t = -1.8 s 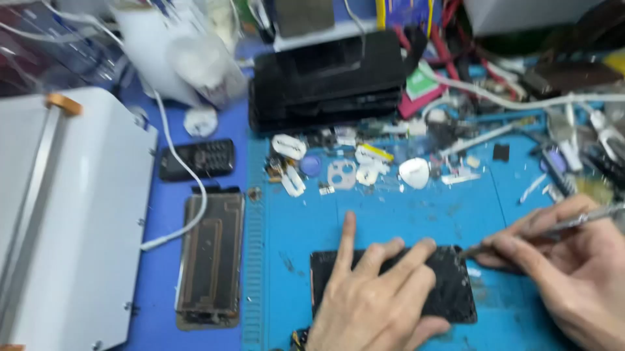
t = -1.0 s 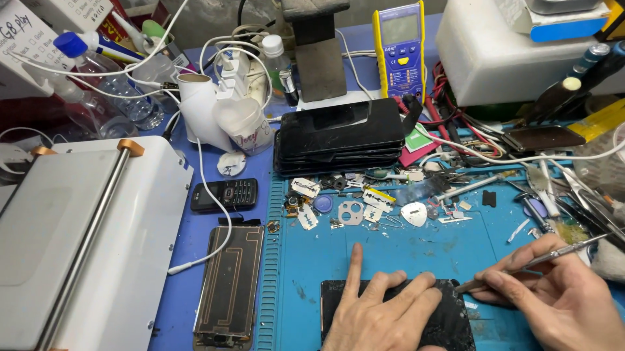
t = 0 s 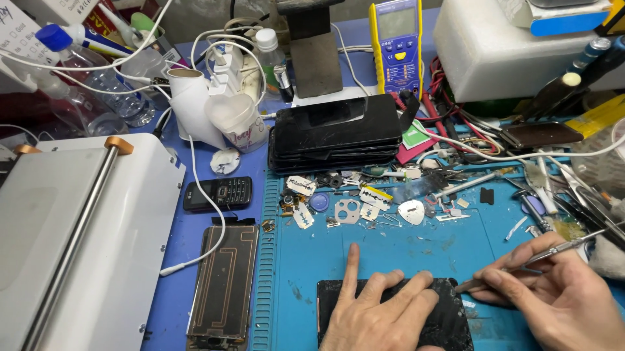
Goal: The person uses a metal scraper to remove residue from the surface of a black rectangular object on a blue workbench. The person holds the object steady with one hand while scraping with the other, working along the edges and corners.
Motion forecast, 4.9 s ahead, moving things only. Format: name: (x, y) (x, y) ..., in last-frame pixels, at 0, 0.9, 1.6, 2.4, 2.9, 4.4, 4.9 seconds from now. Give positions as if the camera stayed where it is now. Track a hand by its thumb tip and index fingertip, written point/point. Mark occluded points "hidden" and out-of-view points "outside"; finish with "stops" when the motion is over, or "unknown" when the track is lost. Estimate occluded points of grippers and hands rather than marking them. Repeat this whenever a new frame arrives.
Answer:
metal scraper: (532, 259) (520, 277) (502, 306) (500, 306) (497, 307) (500, 315) (501, 316)
left hand: (454, 342)/(431, 300) outside/(418, 326) outside/(412, 347) outside/(413, 343) outside/(411, 342) outside/(405, 344) outside/(404, 344)
right hand: (498, 282)/(514, 268) (489, 284)/(516, 266) (473, 311)/(496, 292) (474, 309)/(483, 306) (477, 306)/(487, 293) (477, 311)/(480, 319) (475, 315)/(476, 316)

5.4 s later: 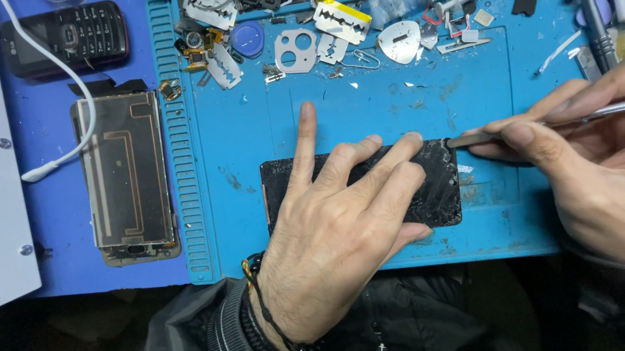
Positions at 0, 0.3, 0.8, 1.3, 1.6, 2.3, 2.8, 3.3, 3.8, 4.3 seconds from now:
metal scraper: (547, 123) (550, 122) (545, 125) (541, 127) (544, 126) (543, 128) (546, 127) (543, 131) (537, 138) (537, 138)
left hand: (421, 236)/(415, 180) (422, 237)/(414, 184) (424, 238)/(415, 182) (422, 239)/(414, 184) (425, 238)/(414, 183) (425, 238)/(412, 185) (423, 239)/(412, 186) (420, 239)/(406, 183) (418, 235)/(401, 185) (416, 235)/(404, 181)
right hand: (514, 121)/(505, 136) (521, 122)/(502, 128) (507, 128)/(501, 131) (508, 127)/(500, 135) (511, 128)/(502, 132) (508, 130)/(500, 131) (514, 126)/(506, 130) (517, 133)/(506, 133) stops

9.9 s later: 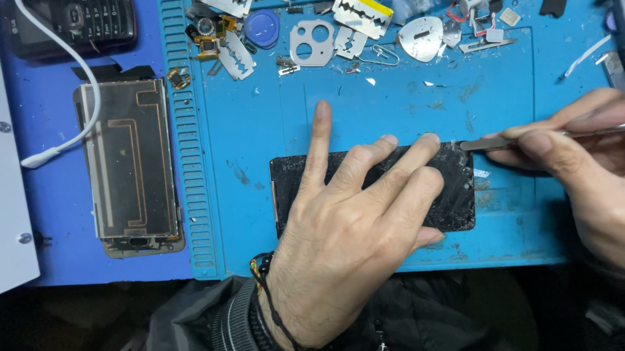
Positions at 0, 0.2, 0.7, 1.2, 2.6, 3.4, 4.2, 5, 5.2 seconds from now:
metal scraper: (561, 136) (559, 135) (554, 138) (560, 137) (560, 138) (578, 120) (586, 117) (612, 128) outside
left hand: (434, 241)/(429, 185) (435, 240)/(426, 188) (434, 242)/(426, 190) (434, 244)/(427, 191) (434, 242)/(429, 190) (435, 244)/(429, 191) (439, 236)/(438, 173) (438, 176)/(442, 179) (438, 148)/(441, 150)
right hand: (534, 139)/(510, 138) (528, 139)/(510, 137) (525, 137)/(520, 136) (529, 135)/(520, 138) (533, 137)/(529, 133) (572, 119)/(546, 121) (552, 120)/(535, 121) (519, 147)/(545, 144) (539, 112)/(564, 107)

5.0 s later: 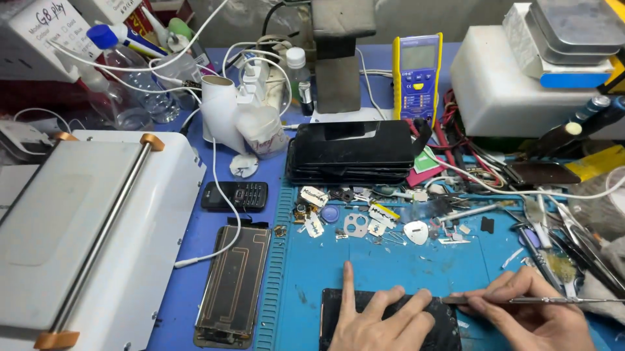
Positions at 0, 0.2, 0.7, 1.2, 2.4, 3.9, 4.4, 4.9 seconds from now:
metal scraper: (535, 300) (540, 275) (536, 256) (543, 268) (520, 299) (505, 290) (508, 289) (511, 300)
left hand: (424, 324)/(427, 326) (422, 306)/(424, 307) (420, 288)/(416, 295) (443, 323)/(424, 314) outside/(424, 311) outside/(413, 293) outside/(412, 292) outside/(415, 298)
right hand: (482, 304)/(497, 305) (488, 281)/(502, 281) (478, 260)/(494, 264) (480, 273)/(496, 276) (478, 299)/(511, 298) (479, 287)/(486, 291) (479, 286)/(478, 290) (479, 297)/(507, 298)

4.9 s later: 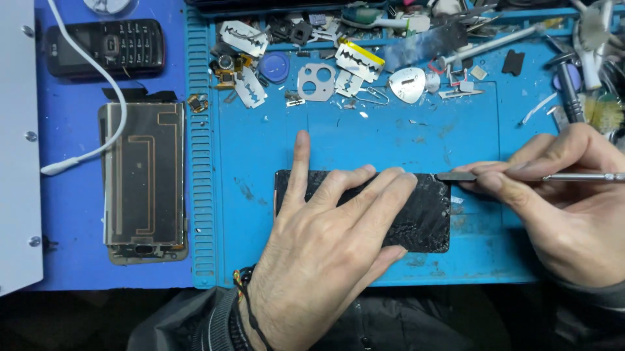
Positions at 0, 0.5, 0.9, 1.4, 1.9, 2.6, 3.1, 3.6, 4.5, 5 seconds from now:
metal scraper: (539, 177) (539, 173) (529, 167) (539, 166) (533, 166) (533, 164) (532, 165) (530, 168) stops
right hand: (493, 178)/(535, 175) (492, 173)/(533, 162) (483, 167)/(519, 157) (498, 169)/(498, 172) (491, 167)/(493, 176) (491, 169)/(485, 176) (494, 168)/(487, 173) (490, 169)/(483, 173) (494, 168)/(482, 180) (494, 172)/(486, 181)

